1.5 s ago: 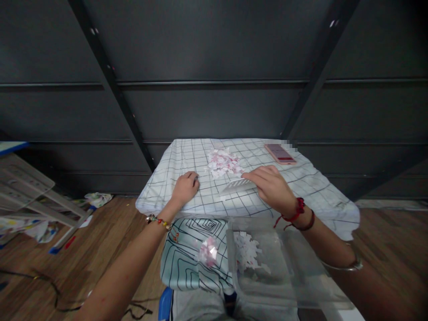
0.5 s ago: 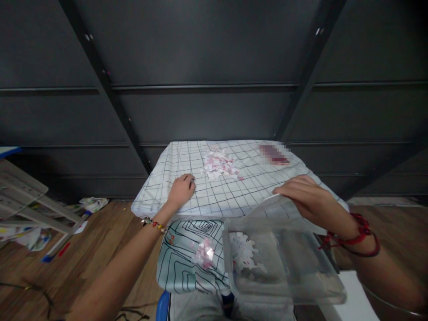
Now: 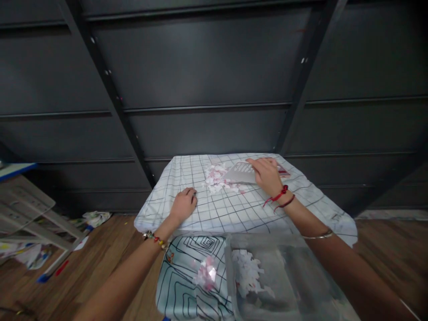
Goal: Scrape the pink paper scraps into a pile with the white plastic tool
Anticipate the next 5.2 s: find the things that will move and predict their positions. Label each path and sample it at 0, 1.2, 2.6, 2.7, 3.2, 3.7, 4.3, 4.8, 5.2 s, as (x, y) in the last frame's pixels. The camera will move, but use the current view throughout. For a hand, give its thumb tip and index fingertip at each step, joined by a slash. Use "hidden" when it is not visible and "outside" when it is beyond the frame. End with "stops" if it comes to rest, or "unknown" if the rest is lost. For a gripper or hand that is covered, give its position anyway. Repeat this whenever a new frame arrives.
white slotted plastic scraper: (242, 173) (248, 176) (255, 177) (254, 179) (252, 180) (252, 181) (253, 183) (250, 185) (249, 186)
left hand: (195, 197)/(197, 192) (199, 178)/(194, 171) (204, 194)/(194, 185) stops
right hand: (256, 168)/(246, 163) (255, 165)/(252, 164) (262, 169)/(263, 169) (261, 172)/(261, 171) (258, 172)/(258, 171) (257, 175)/(258, 174) (258, 175)/(258, 174) (256, 177)/(255, 177) (254, 178)/(254, 177)

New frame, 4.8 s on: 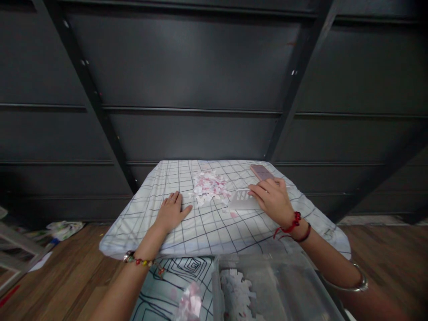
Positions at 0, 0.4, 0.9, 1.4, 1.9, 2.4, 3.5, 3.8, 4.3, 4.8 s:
white slotted plastic scraper: (243, 200) (242, 200) (241, 200) (239, 199) (240, 196) (249, 203) (239, 216) (211, 228) (226, 219) (246, 201)
right hand: (249, 191)/(248, 190) (247, 191)/(247, 190) (246, 192)/(246, 190) (245, 192)/(244, 191) (245, 189)/(246, 188) (255, 195)/(255, 194) (247, 208)/(250, 209) (219, 222)/(222, 223) (235, 210)/(238, 209) (256, 199)/(254, 190)

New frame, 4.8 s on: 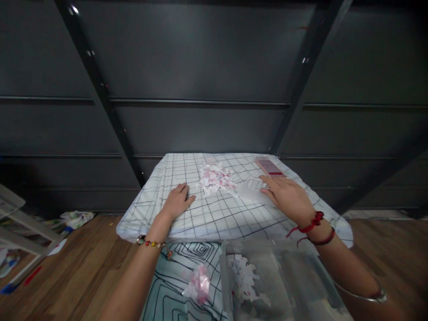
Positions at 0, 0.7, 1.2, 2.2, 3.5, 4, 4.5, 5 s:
white slotted plastic scraper: (253, 190) (251, 187) (250, 191) (254, 192) (262, 196) (268, 224) (258, 191) (247, 187)
right hand: (263, 188)/(261, 180) (269, 186)/(257, 185) (270, 186)/(258, 188) (279, 190)/(265, 190) (283, 194)/(270, 192) (291, 217)/(280, 217) (280, 190)/(269, 187) (265, 186)/(254, 185)

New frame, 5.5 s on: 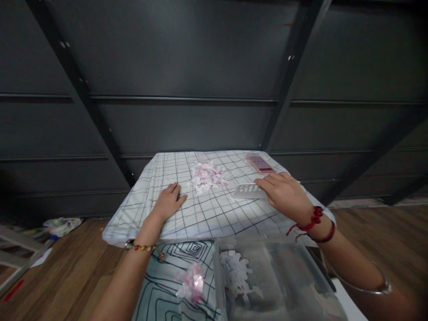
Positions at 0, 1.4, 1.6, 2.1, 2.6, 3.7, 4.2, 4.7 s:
white slotted plastic scraper: (248, 191) (264, 219) (265, 226) (247, 182) (228, 185) (233, 190) (248, 194) (225, 195)
left hand: (185, 196)/(179, 186) (186, 211)/(182, 199) stops
right hand: (269, 188)/(257, 186) (282, 211)/(271, 214) (286, 216)/(277, 217) (264, 181)/(256, 178) (246, 184)/(237, 182) (247, 188)/(238, 187) (264, 193)/(257, 188) (240, 192)/(232, 188)

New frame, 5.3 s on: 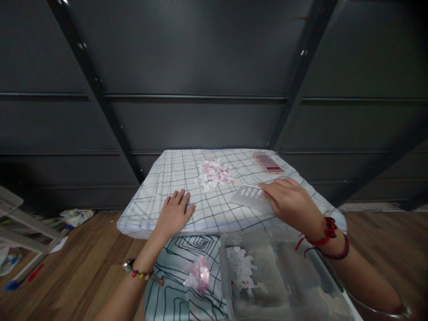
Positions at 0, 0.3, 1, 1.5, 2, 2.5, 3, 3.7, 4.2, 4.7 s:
white slotted plastic scraper: (250, 197) (238, 206) (228, 219) (228, 225) (227, 217) (221, 181) (218, 179) (223, 183) (217, 180) (216, 179)
right hand: (266, 192)/(259, 191) (256, 202)/(248, 204) (249, 214)/(244, 220) (253, 221)/(241, 220) (249, 212)/(238, 214) (238, 177)/(226, 173) (234, 175)/(223, 172) (238, 179)/(228, 175) (233, 177)/(223, 174) (229, 175)/(221, 173)

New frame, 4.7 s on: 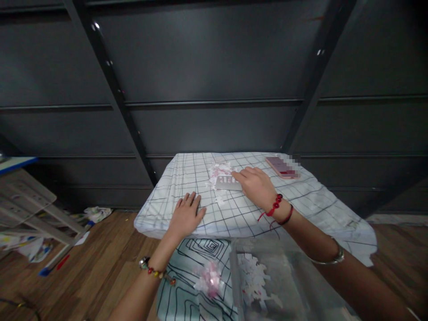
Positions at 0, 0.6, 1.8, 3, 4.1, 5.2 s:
white slotted plastic scraper: (228, 182) (221, 184) (233, 188) (234, 191) (232, 193) (237, 203)
right hand: (241, 178)/(232, 176) (228, 180)/(225, 180) (249, 182)/(239, 181) (252, 186)/(240, 185) (246, 184)/(236, 187) (260, 193)/(248, 197)

